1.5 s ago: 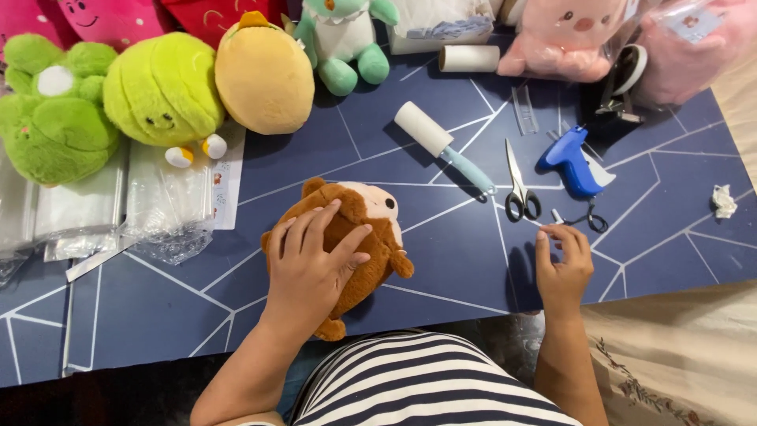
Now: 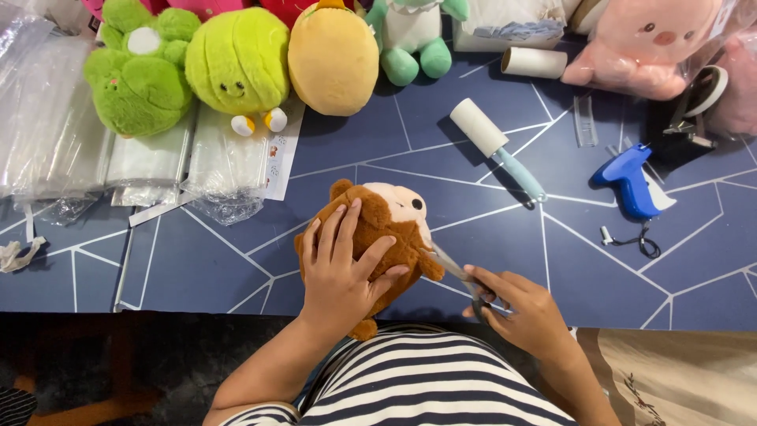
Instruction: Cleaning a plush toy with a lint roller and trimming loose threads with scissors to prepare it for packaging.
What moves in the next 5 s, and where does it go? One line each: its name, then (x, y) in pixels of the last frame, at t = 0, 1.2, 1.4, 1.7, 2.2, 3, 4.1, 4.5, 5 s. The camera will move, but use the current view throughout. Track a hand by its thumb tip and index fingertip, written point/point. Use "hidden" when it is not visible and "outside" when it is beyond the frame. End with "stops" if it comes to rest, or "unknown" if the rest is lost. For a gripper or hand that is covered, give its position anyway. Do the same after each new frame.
black-handled scissors: (466, 282) (439, 274) (438, 274) (439, 274) (439, 276) (443, 276) (440, 275) (451, 274) (440, 274)
right hand: (486, 299)/(469, 269) (449, 303)/(448, 274) (456, 298)/(448, 275) (449, 302)/(448, 277) (448, 301)/(447, 279) (460, 302)/(452, 279) (458, 297)/(448, 275) (465, 294)/(458, 276) (464, 296)/(452, 277)

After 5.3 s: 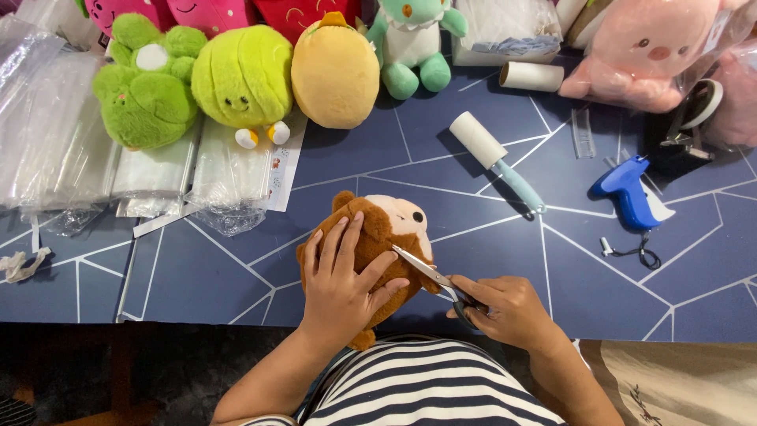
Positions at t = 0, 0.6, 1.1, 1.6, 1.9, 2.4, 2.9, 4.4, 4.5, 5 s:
brown plush monkey: (369, 262) (365, 259) (362, 259) (364, 260) (363, 262) (375, 260) (376, 265) (389, 200) (391, 198) (391, 190)
black-handled scissors: (440, 279) (604, 238) (573, 224) (574, 232) stops
lint roller with light blue handle: (490, 151) (490, 151) (490, 151) (490, 151) (490, 151) (490, 151) (490, 151) (452, 142) (432, 147) (425, 253)
left hand: (407, 278)/(393, 251) (403, 273)/(386, 250) (401, 273)/(373, 243) (400, 273)/(371, 241) (401, 274)/(370, 240) (405, 271)/(386, 235) (416, 288)/(401, 227) (387, 118)/(385, 120) (380, 114)/(383, 116) (370, 105)/(373, 127)
right hand: (462, 300)/(453, 282) (585, 255)/(609, 249) (578, 243)/(573, 246) (391, 241)/(386, 229) (411, 228)/(408, 227) outside (398, 275)/(429, 190) (488, 132)/(495, 165) (476, 128)/(488, 167) (459, 214)/(476, 238)

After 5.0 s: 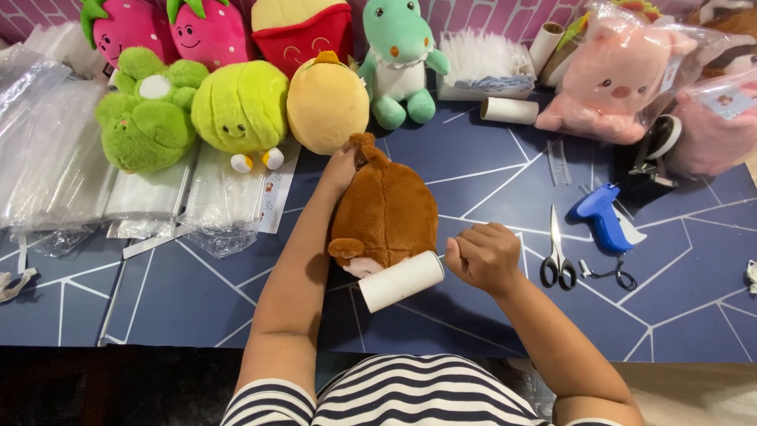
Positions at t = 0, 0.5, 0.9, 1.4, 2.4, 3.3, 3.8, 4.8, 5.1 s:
brown plush monkey: (384, 214) (387, 220) (393, 215) (391, 220) (394, 225) (398, 221) (405, 226) (394, 207) (392, 204)
lint roller with light blue handle: (418, 275) (400, 190) (436, 231) (436, 244) (459, 207) (442, 190) (452, 190) (433, 192) (437, 255)
left hand: (365, 134)/(367, 155) (362, 131)/(369, 136) (367, 132)/(367, 139) (374, 133)/(376, 128) (369, 136)/(366, 130) (348, 155)/(357, 170) (383, 189)/(370, 180) (375, 151)/(363, 166) (374, 148)/(353, 168)
right hand: (450, 237)/(466, 260) (439, 171)/(453, 199) (473, 203)/(486, 234) (469, 211)/(480, 243) (497, 190)/(492, 222) (477, 184)/(480, 215) (488, 185)/(493, 217) (470, 175)/(476, 206) (474, 212)/(485, 242)

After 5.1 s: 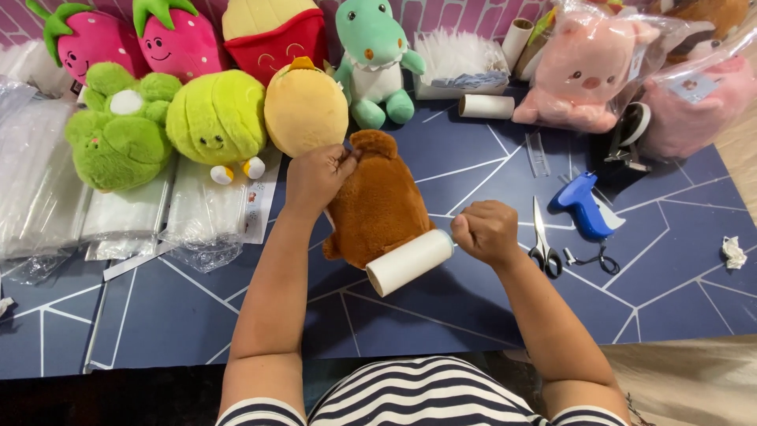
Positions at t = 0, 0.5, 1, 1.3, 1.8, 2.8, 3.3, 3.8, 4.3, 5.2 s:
brown plush monkey: (377, 207) (376, 206) (385, 211) (382, 205) (383, 203) (383, 218) (380, 220) (365, 208) (358, 200) (362, 179)
lint roller with light blue handle: (425, 254) (402, 245) (400, 209) (406, 257) (405, 259) (419, 171) (454, 180) (422, 233) (416, 177) (424, 230)
left hand: (355, 152)/(335, 174) (357, 150)/(338, 176) (362, 157)/(342, 176) (361, 150)/(349, 173) (352, 152)/(349, 170) (358, 155)/(366, 170) (351, 164)/(365, 163) (333, 157)/(356, 151) (293, 166)/(310, 164) (317, 144)/(331, 152)
right hand: (458, 210)/(471, 239) (440, 214)/(457, 236) (446, 194)/(458, 217) (451, 228)/(467, 249) (442, 224)/(456, 247) (453, 161)/(455, 192) (476, 176)/(467, 203) (443, 208)/(445, 234) (436, 175)/(430, 201) (449, 197)/(433, 218)

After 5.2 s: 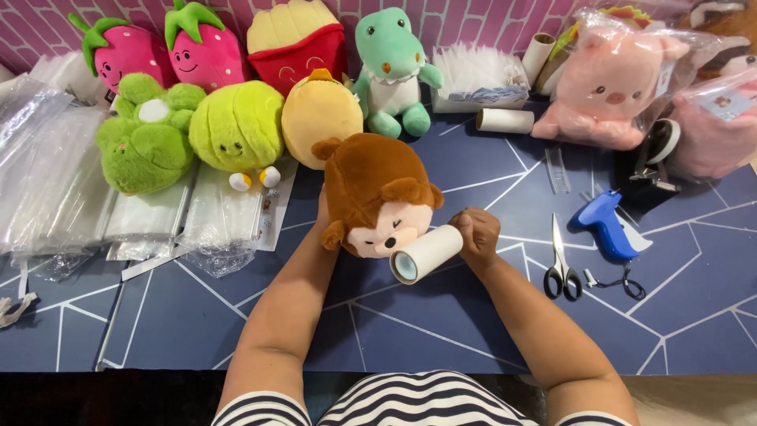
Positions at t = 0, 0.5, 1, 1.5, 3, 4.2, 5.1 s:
brown plush monkey: (377, 193) (385, 195) (398, 205) (422, 220) (427, 225) (409, 227) (408, 223)
lint roller with light blue handle: (438, 246) (434, 244) (431, 265) (465, 197) (549, 221) (472, 225) (475, 239)
left hand: (334, 156)/(347, 165) (331, 159)/(338, 176) (352, 162)/(343, 186) (372, 170)/(374, 187) (444, 264)/(420, 235) (431, 189)/(445, 155) (410, 193)/(375, 168)
right hand: (464, 214)/(448, 235) (466, 219)/(468, 231) (463, 251)/(476, 249) (513, 187)/(497, 210) (558, 208)/(538, 210) (493, 195)/(489, 217) (492, 202)/(492, 225)

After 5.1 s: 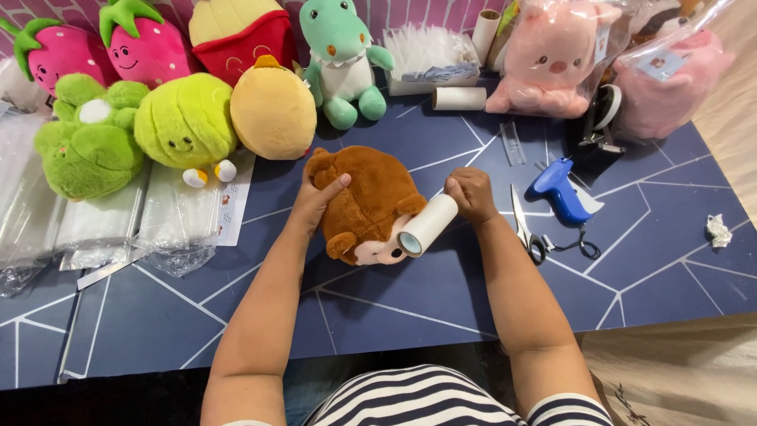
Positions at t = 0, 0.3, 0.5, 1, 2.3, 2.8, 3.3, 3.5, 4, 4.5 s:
brown plush monkey: (367, 204) (368, 207) (375, 215) (376, 227) (386, 215) (380, 208) (371, 199) (363, 202) (367, 198) (375, 175)
lint roller with light blue handle: (435, 214) (429, 193) (426, 174) (434, 184) (430, 173) (419, 169) (417, 173) (416, 204) (402, 180) (439, 163)
left hand: (363, 172)/(330, 152) (352, 180)/(337, 159) (353, 175)/(347, 159) (349, 171)/(350, 163) (336, 166)/(352, 171) (330, 159)/(340, 156) (317, 156)/(327, 155) (312, 158)/(321, 158) (313, 159)/(318, 163) (313, 171)/(318, 150)
right hand: (448, 176)/(451, 200) (447, 167)/(444, 192) (450, 160)/(447, 188) (460, 163)/(463, 189) (464, 156)/(466, 188) (459, 152)/(458, 185) (446, 155)/(448, 191) (441, 174)/(453, 202) (433, 164)/(441, 194) (458, 157)/(434, 178)

